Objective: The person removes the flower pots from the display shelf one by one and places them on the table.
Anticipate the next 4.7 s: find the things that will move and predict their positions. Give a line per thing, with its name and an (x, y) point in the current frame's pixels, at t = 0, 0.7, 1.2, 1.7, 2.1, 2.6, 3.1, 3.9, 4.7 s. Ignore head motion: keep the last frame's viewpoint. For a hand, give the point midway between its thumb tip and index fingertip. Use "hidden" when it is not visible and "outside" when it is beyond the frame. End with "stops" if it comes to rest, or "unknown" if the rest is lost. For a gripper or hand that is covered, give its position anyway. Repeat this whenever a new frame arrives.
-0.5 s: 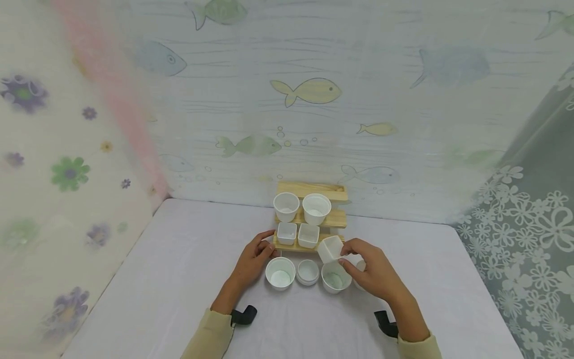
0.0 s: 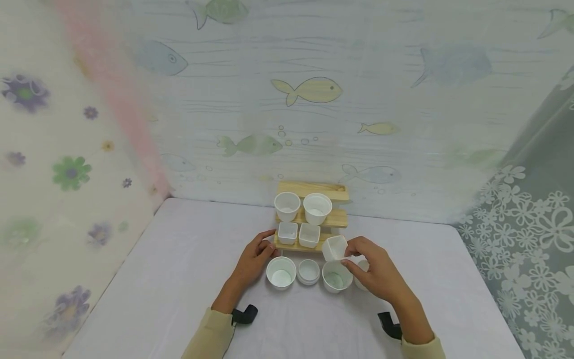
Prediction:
small white square pot: (335, 249) (350, 256) (358, 259) (359, 249) (366, 250) (375, 253) (384, 254) (393, 256) (399, 264)
right hand: (341, 259) (356, 269) (364, 270) (362, 262) (370, 263) (380, 266) (390, 268) (398, 268) (404, 276)

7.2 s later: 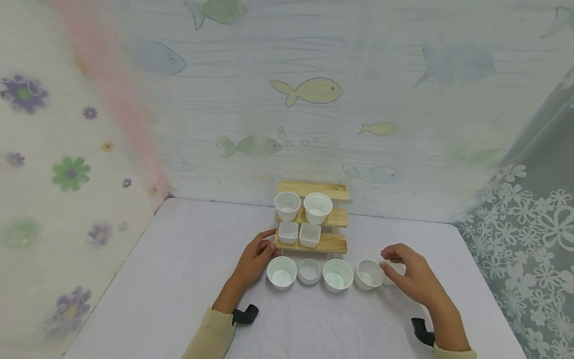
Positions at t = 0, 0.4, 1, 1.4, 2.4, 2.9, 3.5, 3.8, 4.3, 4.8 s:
left hand: (274, 237) (274, 237) (274, 237) (274, 240) (274, 222) (274, 222) (274, 214) (276, 208) (276, 207) (275, 214)
right hand: (379, 259) (373, 257) (363, 257) (356, 255) (338, 238) (336, 238) (333, 232) (333, 226) stops

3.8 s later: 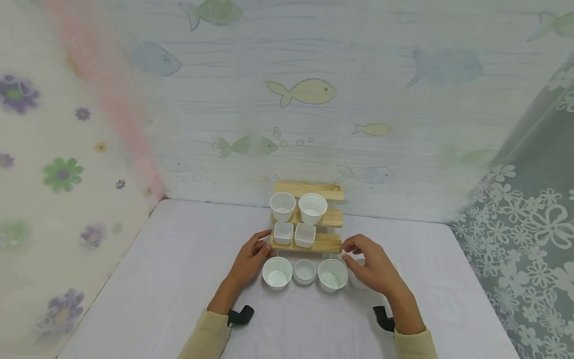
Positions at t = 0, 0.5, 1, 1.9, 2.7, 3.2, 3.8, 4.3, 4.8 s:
left hand: (269, 238) (269, 237) (270, 245) (272, 254) (272, 254) (271, 247) (271, 241) stops
right hand: (340, 252) (341, 254) (341, 254) (341, 248) (335, 236) (329, 227) (323, 220) (320, 221) (327, 221)

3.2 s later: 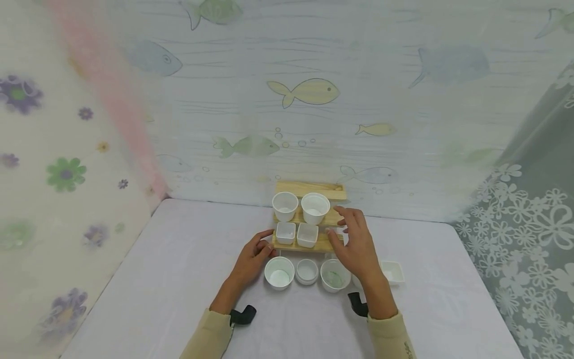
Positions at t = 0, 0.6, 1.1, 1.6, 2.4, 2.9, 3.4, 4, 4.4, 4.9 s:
round white pot: (315, 207) (315, 207) (315, 207) (323, 205) (329, 204) (334, 208) (340, 213) (349, 216) (361, 219) (375, 224)
left hand: (271, 238) (271, 232) (271, 231) (272, 229) (272, 229) (272, 228) (272, 229) (272, 222) stops
right hand: (328, 219) (322, 212) (319, 213) (327, 214) (331, 215) (336, 219) (340, 224) (349, 227) (356, 232) (369, 237)

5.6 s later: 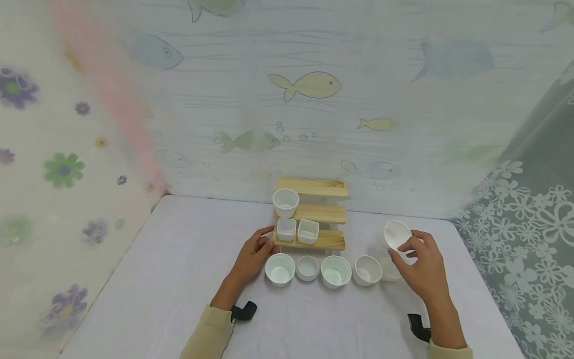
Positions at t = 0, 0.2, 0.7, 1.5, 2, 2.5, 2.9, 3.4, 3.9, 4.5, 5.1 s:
round white pot: (396, 235) (399, 237) (405, 241) (414, 246) (416, 249) (416, 253) (419, 259) (422, 264) stops
left hand: (272, 234) (272, 234) (272, 234) (272, 234) (272, 234) (271, 234) (272, 234) (272, 240) (272, 239) (273, 246) (273, 246)
right hand: (393, 252) (395, 254) (401, 258) (412, 262) (413, 264) (415, 266) (417, 272) (420, 277) (417, 266) (401, 263) (387, 262)

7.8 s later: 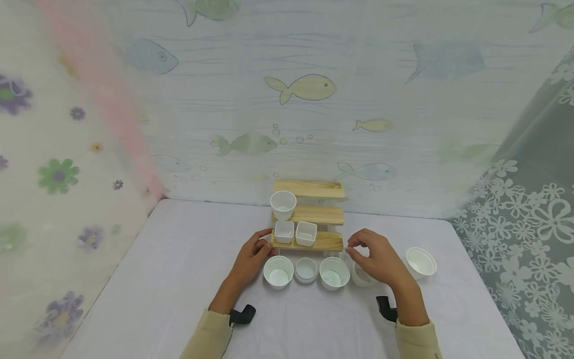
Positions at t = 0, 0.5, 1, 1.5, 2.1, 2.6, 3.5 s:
left hand: (270, 236) (271, 244) (272, 250) (271, 239) (270, 236) (271, 237) (273, 250)
right hand: (344, 248) (345, 250) (342, 251) (332, 239) (324, 236) (319, 235) (311, 246)

